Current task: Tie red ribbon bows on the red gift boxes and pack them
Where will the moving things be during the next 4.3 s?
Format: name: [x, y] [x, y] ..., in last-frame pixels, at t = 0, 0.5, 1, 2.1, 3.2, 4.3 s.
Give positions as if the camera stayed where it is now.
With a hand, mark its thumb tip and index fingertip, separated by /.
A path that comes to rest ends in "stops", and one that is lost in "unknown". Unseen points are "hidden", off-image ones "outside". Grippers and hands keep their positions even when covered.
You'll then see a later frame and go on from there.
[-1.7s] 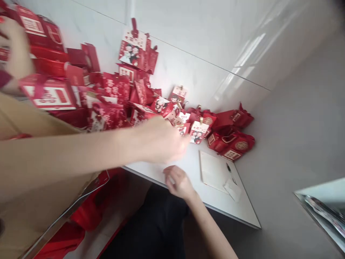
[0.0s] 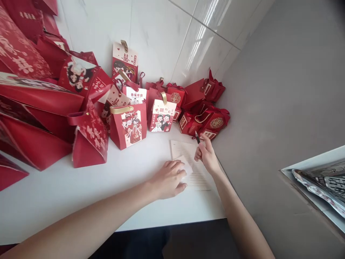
black and clear pen: [198, 138] [197, 148] [205, 152] [202, 153] [205, 169] [197, 157]
small white paper slip: [185, 166] [186, 168] [185, 171] [184, 176] [185, 156] [207, 159]
left hand: [186, 185]/[186, 179] [183, 183]/[187, 171] [182, 185]/[186, 166] [183, 184]/[185, 170] [174, 167]/[179, 154] [197, 176]/[202, 172]
right hand: [199, 143]/[196, 139] [198, 143]/[191, 149] [190, 149]/[197, 155] [187, 155]/[193, 158] [197, 155]/[193, 155] [192, 124]/[191, 123]

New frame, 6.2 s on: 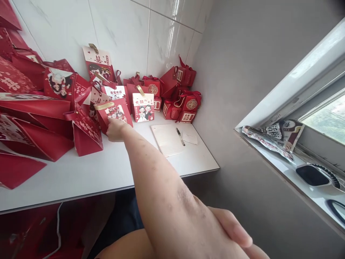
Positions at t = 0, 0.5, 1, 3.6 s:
right hand: [117, 135]/[117, 135] [124, 139]/[123, 141] [154, 136]/[153, 137] unknown

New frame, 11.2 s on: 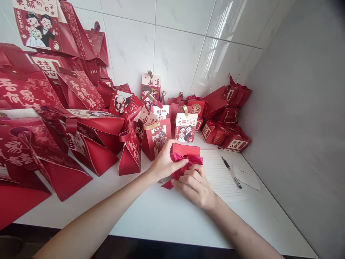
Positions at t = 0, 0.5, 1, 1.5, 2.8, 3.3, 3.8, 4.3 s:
left hand: [187, 160]/[181, 145] [186, 160]/[180, 144] [186, 160]/[181, 144] [187, 159]/[181, 145] [183, 152]/[170, 150] [175, 148]/[172, 153] stops
right hand: [177, 181]/[174, 181] [195, 182]/[193, 183] [192, 182]/[199, 191] [200, 191]/[200, 200] [194, 155]/[197, 161] [195, 154]/[198, 159] [194, 156]/[198, 161] [198, 154]/[202, 162]

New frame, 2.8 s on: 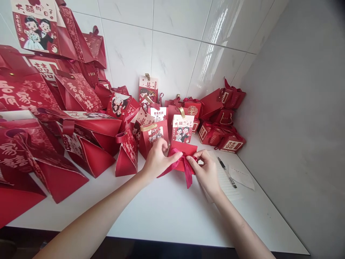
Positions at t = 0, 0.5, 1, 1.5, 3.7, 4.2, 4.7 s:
left hand: [179, 152]/[167, 151] [172, 149]/[169, 154] [173, 147]/[167, 155] [171, 148]/[168, 154] [178, 155]/[169, 141] [179, 154]/[169, 141] unknown
right hand: [189, 156]/[193, 161] [190, 155]/[193, 160] [189, 157]/[194, 161] [193, 154]/[198, 162] [185, 168]/[192, 169] [185, 179]/[186, 186] [185, 190]/[187, 197]

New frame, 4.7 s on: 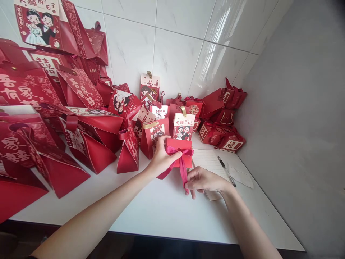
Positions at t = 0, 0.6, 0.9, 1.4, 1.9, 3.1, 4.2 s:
right hand: [186, 187]/[187, 194] [181, 187]/[183, 192] [184, 191]/[182, 192] [176, 180]/[174, 187] [176, 189]/[181, 196] [182, 175]/[178, 181] [206, 232]/[171, 220]

